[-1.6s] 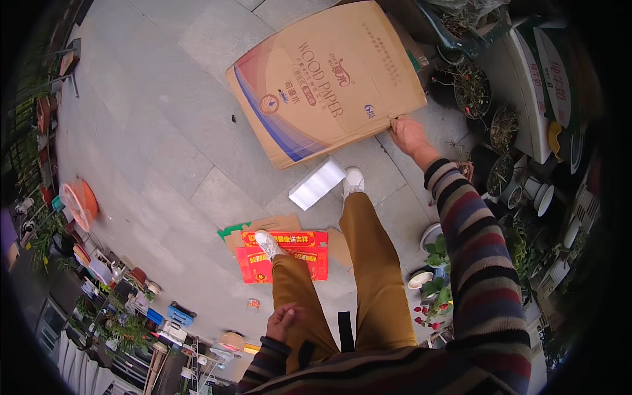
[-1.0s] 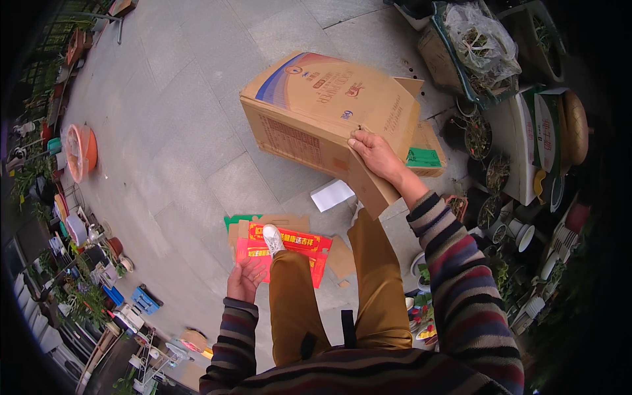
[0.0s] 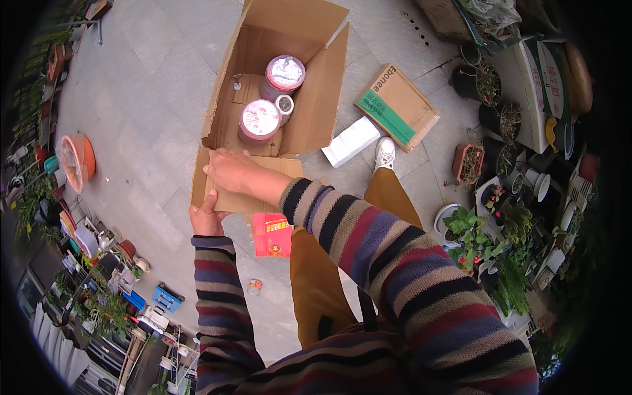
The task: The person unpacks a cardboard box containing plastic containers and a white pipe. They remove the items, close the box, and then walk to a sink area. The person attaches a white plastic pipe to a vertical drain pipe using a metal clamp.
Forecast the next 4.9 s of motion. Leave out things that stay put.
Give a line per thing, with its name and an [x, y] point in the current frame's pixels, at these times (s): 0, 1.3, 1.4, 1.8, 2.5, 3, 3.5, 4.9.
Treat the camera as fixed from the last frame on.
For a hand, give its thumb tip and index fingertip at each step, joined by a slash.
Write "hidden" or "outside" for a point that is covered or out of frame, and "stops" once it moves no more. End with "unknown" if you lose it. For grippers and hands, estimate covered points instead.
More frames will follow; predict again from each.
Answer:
large brown cardboard box: [275, 99] [284, 192] [284, 190] [281, 198] [272, 193] [266, 191] [269, 191] [266, 202]
pink and white formula can: [260, 121] [302, 172] [299, 176] [281, 190] [337, 69] [338, 84] [326, 96] [326, 96]
left hand: [212, 189]/[210, 182] [245, 240]/[240, 221] [249, 241]/[244, 223] [247, 252]/[240, 236] [221, 264]/[213, 250] [209, 271]/[197, 262] [220, 266]/[208, 257] [228, 270]/[217, 259]
right hand: [207, 171]/[216, 162] [306, 164]/[306, 157] [311, 164]/[313, 157] [286, 154]/[286, 147] [364, 75]/[390, 37] [337, 90]/[352, 60] [320, 82]/[327, 62] [275, 165]/[262, 135]

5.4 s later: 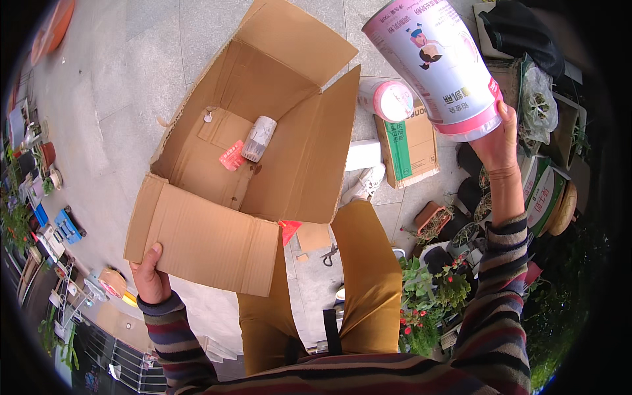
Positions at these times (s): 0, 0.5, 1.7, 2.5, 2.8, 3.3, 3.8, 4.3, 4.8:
large brown cardboard box: [247, 148] [250, 156] [254, 174] [188, 181] [234, 185] [209, 165] hidden hidden hidden
pink and white formula can: [436, 67] [374, 59] hidden [364, 70] stops
clear air freshener bottle with white label: [260, 135] [260, 135] hidden [271, 130] [374, 102] [401, 159] outside hidden hidden
translucent slotted plastic cap: [253, 152] [253, 152] hidden [244, 86] [404, 39] [470, 103] [530, 382] hidden hidden
left hand: [153, 248]/[144, 226] [156, 262]/[145, 241] [196, 269]/[190, 253] [153, 245]/[148, 216] [159, 238]/[149, 203] [175, 235]/[166, 231] outside/[320, 374] unknown
right hand: [498, 96]/[465, 79] [381, 76]/[396, 38] [265, 143]/[260, 130] [280, 128]/[267, 102] [399, 119]/[369, 72] [426, 199]/[398, 117] outside/[395, 300] unknown

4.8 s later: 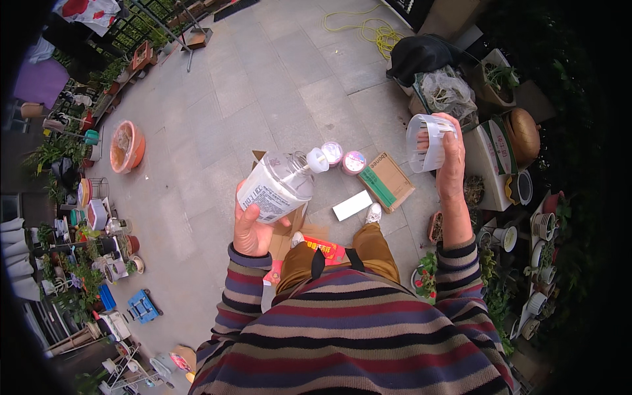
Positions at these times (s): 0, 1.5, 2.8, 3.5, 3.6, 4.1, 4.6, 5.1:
clear air freshener bottle with white label: [276, 186] [283, 209] [281, 200] [274, 213] [274, 214] [274, 211] [284, 196] [291, 190]
translucent slotted plastic cap: [429, 143] [368, 194] [339, 211] [326, 229] [324, 229] [318, 226] [354, 175] [332, 169]
left hand: [253, 205]/[256, 177] [250, 210]/[273, 171] [251, 209]/[268, 180] [243, 217]/[263, 184] [242, 218]/[262, 184] [242, 215]/[262, 188] [251, 202]/[274, 178] [272, 197]/[280, 177]
right hand: [448, 130]/[434, 115] [375, 188]/[358, 172] [343, 213]/[324, 184] [333, 232]/[304, 205] [331, 235]/[301, 208] [325, 231]/[298, 203] [356, 166]/[352, 136] [330, 173]/[328, 148]

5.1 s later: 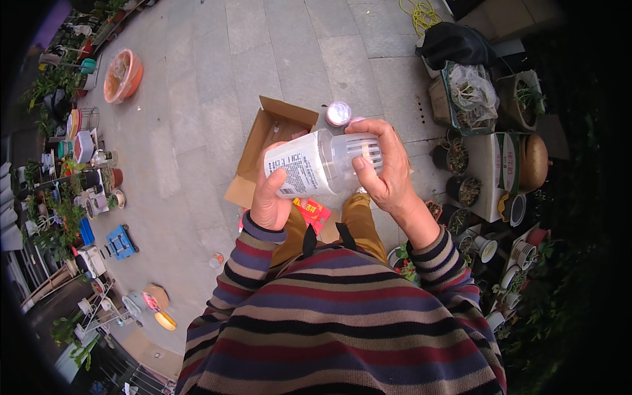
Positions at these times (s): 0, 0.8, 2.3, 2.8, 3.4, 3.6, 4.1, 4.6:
clear air freshener bottle with white label: [301, 166] [312, 179] [326, 165] [326, 163] stops
translucent slotted plastic cap: [357, 156] [361, 168] [355, 130] [350, 126] [344, 124] [341, 124] [338, 125] [336, 125]
left hand: [277, 170]/[288, 143] [306, 191]/[286, 155] [323, 198]/[296, 158] [327, 200]/[297, 162] [326, 199]/[296, 163] stops
right hand: [354, 160]/[358, 129] [361, 150]/[355, 145] [345, 173]/[351, 134] [342, 174]/[353, 130] [337, 173]/[348, 127] [336, 172]/[347, 126] stops

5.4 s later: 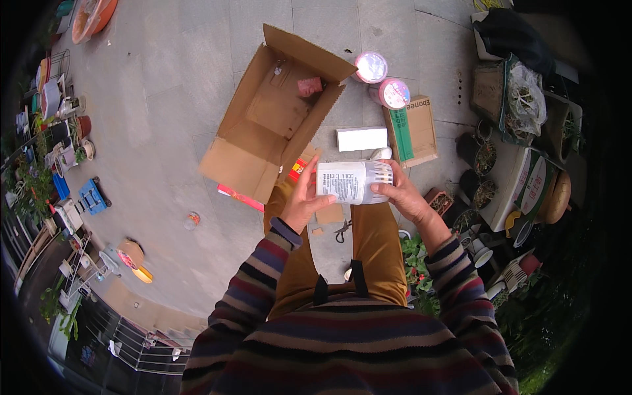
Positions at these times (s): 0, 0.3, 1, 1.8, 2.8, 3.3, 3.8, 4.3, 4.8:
large brown cardboard box: [276, 114] [276, 114] [287, 102] [287, 109] [320, 114] [320, 122] [319, 122] [326, 120] [298, 68]
clear air freshener bottle with white label: [344, 183] [350, 135] hidden hidden hidden hidden hidden hidden hidden
translucent slotted plastic cap: [379, 182] [373, 140] hidden hidden hidden hidden hidden hidden hidden
small white plastic hook: [278, 70] [278, 70] [278, 70] hidden [343, 103] [412, 149] [406, 145] stops
left hand: [334, 198]/[316, 157] [311, 164]/[297, 145] [226, 125]/[223, 130] [250, 159]/[247, 158] [264, 151]/[262, 154] [252, 154]/[249, 154] [254, 155]/[248, 154] [275, 159]/[274, 160] [224, 143]/[223, 140]
right hand: [373, 186]/[374, 163] [370, 140]/[375, 134] [370, 114]/[380, 102] [273, 89]/[275, 80] [343, 108]/[339, 107] [410, 152]/[411, 149] [411, 154]/[414, 150] [384, 142]/[380, 139] [440, 98]/[430, 86]

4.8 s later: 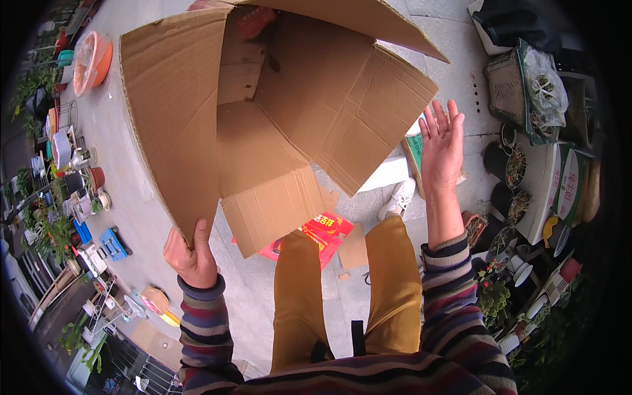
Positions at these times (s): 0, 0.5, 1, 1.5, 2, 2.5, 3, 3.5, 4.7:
large brown cardboard box: [272, 114] [295, 115] [299, 150] [313, 154] [265, 147] [283, 160] [300, 133] [321, 128] [318, 128]
black scissors: [367, 278] [367, 278] [367, 278] [367, 278] [367, 278] [367, 278] [367, 278] [367, 278] [401, 238]
left hand: [198, 219]/[198, 216] [231, 212]/[245, 200] [237, 234]/[250, 225] [250, 107]/[261, 113] [185, 167]/[191, 161] [219, 170]/[213, 164] [241, 156]/[224, 146] [257, 152]/[242, 142] [253, 153]/[243, 143]
right hand: [464, 117]/[448, 102] [433, 27]/[423, 31] [353, 107]/[374, 92] [369, 151]/[389, 146] [317, 164]/[335, 131] [429, 272]/[432, 264] [367, 305]/[369, 299] [360, 289]/[361, 287] [397, 238]/[395, 233]

